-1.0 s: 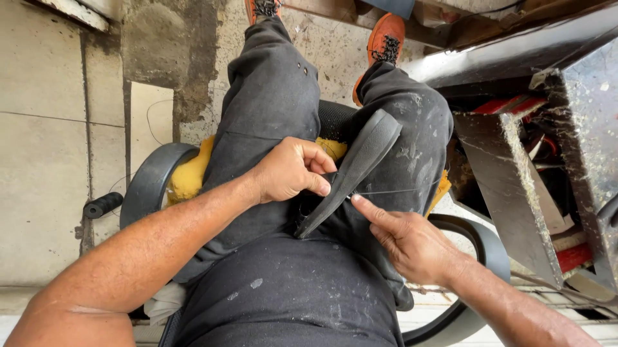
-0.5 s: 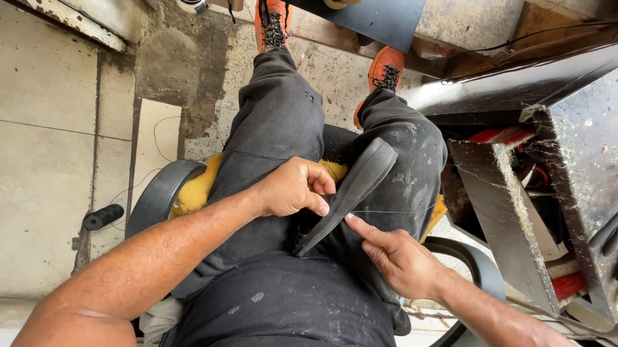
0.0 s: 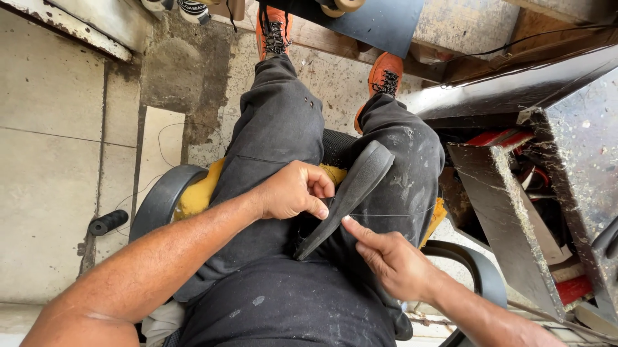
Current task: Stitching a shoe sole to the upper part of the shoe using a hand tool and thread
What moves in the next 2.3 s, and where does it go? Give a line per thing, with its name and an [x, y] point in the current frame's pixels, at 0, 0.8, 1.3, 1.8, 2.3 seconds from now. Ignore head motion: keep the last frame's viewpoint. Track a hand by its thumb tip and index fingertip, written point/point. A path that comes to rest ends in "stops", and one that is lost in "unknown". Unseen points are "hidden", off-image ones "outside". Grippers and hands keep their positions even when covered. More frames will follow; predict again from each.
black sandal: [346, 198] [343, 195] [361, 200] [369, 208] [367, 210]
thin black thread: [375, 215] [374, 207] [339, 184] [286, 193] [349, 201]
left hand: [326, 219]/[329, 200] [328, 213]/[332, 193] [355, 200]/[340, 172] [250, 185]/[250, 188] [349, 222]/[347, 203]
right hand: [360, 246]/[343, 219] [358, 236]/[347, 217] [366, 217]/[370, 216] [385, 222]/[384, 225] [381, 220]/[379, 220]

